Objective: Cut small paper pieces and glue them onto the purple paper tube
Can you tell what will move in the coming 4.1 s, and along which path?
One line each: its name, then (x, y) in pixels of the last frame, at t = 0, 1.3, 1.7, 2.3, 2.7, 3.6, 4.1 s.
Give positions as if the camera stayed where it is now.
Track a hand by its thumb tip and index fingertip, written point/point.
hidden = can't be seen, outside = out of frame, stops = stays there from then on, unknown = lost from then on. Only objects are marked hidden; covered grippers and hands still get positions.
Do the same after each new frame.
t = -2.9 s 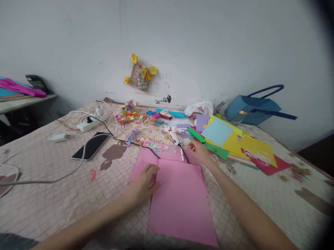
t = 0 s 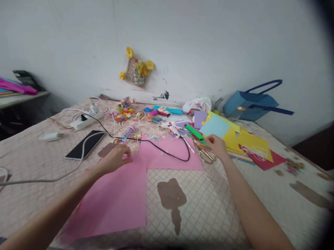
pink paper sheet: (114, 194) (158, 187) (159, 185) (159, 184) (160, 182) (162, 176) (161, 174)
gold-handled scissors: (204, 153) (194, 150) (196, 150) (204, 156) stops
left hand: (133, 160)/(129, 159) (156, 143)/(150, 153) (153, 144)/(148, 153) (130, 220)/(143, 209) (135, 200)/(142, 190) (139, 196)/(140, 197) (136, 193)/(133, 199)
right hand: (204, 139)/(205, 140) (190, 152)/(192, 152) (196, 154)/(196, 153) (179, 243)/(172, 214) (190, 206)/(181, 203) (187, 203)/(185, 205) (184, 195)/(186, 202)

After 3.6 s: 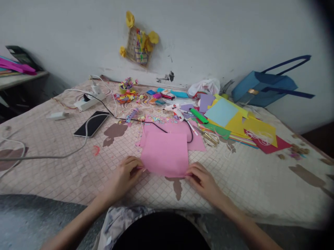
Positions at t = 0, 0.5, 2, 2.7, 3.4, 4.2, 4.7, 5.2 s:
pink paper sheet: (165, 153) (164, 152) (166, 153) (166, 153) (172, 144) stops
left hand: (144, 168)/(145, 169) (141, 166)/(139, 171) (145, 167)/(144, 162) (162, 173)/(165, 163) (161, 159)/(158, 161) (152, 158)/(148, 162) (150, 156)/(148, 160) (152, 160)/(151, 161)
right hand: (188, 176)/(186, 178) (185, 170)/(187, 176) (185, 172)/(189, 178) (188, 173)/(189, 175) (187, 164)/(189, 170) (187, 165)/(193, 171) (188, 165)/(193, 171) (188, 169)/(189, 172)

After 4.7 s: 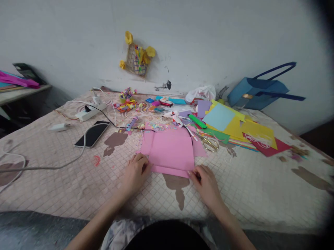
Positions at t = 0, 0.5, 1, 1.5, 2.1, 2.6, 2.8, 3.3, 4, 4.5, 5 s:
left hand: (151, 164)/(149, 168) (153, 168)/(152, 169) (153, 166)/(149, 170) (153, 166)/(148, 170) (153, 166)/(148, 170) (152, 167)/(149, 169) (151, 167)/(149, 166) (152, 173)/(170, 171) (152, 181)/(163, 175) (152, 182)/(161, 175) (145, 179)/(159, 174)
right hand: (189, 172)/(195, 178) (189, 176)/(191, 179) (189, 173)/(193, 178) (191, 174)/(193, 178) (192, 173)/(194, 177) (193, 173)/(194, 177) (193, 173)/(194, 175) (194, 174)/(193, 173) (203, 174)/(200, 168) (163, 202)/(161, 179) (195, 203)/(193, 182)

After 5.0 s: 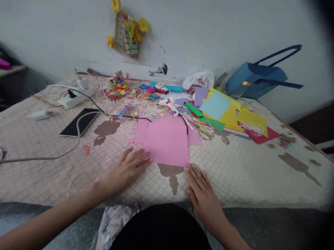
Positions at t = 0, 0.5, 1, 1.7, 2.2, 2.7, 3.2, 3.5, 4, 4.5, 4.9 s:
gold-handled scissors: (203, 128) (203, 128) (203, 128) (203, 128) (204, 131) (210, 127) (203, 154) (209, 166) (207, 171) stops
left hand: (139, 168)/(152, 163) (145, 180)/(160, 170) (150, 186)/(155, 163) (134, 177)/(140, 159) (140, 149)/(140, 141) (144, 146)/(143, 138) (163, 157)/(166, 156) (170, 159)/(171, 157) (172, 157)/(172, 156) (190, 159)/(198, 154) (191, 161)/(199, 153)
right hand: (188, 188)/(186, 170) (187, 189)/(186, 170) (187, 188)/(185, 170) (204, 159)/(200, 147) (202, 132)/(205, 133) (209, 128)/(209, 126) (203, 162)/(205, 157) (213, 175)/(213, 168) (210, 180)/(213, 173) (210, 180)/(214, 173) (210, 180)/(211, 172)

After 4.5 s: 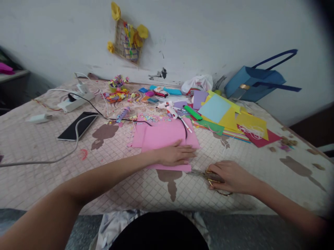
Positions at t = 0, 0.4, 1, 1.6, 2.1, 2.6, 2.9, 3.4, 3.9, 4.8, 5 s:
gold-handled scissors: (207, 175) (206, 174) (206, 176) (206, 175) (204, 174) (205, 175) (204, 175) (202, 174) (200, 174) (195, 174) (195, 173)
right hand: (210, 185)/(214, 177) (209, 185)/(211, 176) (209, 186)/(211, 177) (210, 184)/(213, 177) (206, 185)/(210, 177) (208, 184)/(211, 176) (207, 185)/(211, 177) (205, 183)/(208, 175) (204, 184)/(207, 175) (199, 183)/(203, 174) (199, 181)/(203, 174)

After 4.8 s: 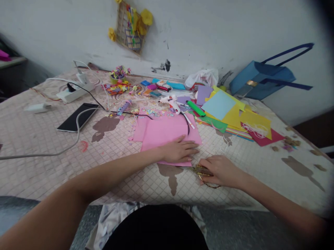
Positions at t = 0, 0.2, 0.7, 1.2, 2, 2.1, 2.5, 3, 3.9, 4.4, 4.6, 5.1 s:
gold-handled scissors: (196, 169) (197, 169) (194, 169) (195, 169) (193, 168) (192, 168) (191, 169) (192, 168) (189, 167) (185, 167) (186, 167) (183, 166)
left hand: (192, 162)/(200, 153) (192, 161)/(200, 153) (192, 162)/(200, 153) (192, 161)/(200, 153) (192, 156)/(200, 149) (189, 153)/(198, 147) (176, 159)/(187, 152) unknown
right hand: (200, 179)/(204, 170) (200, 176)/(204, 170) (198, 179)/(200, 169) (198, 180)/(202, 170) (196, 177)/(200, 169) (196, 177)/(199, 169) (195, 179)/(198, 170) (195, 175)/(198, 169) (193, 173)/(195, 167) (188, 178)/(190, 166) (189, 176)/(191, 166) (186, 177)/(188, 166)

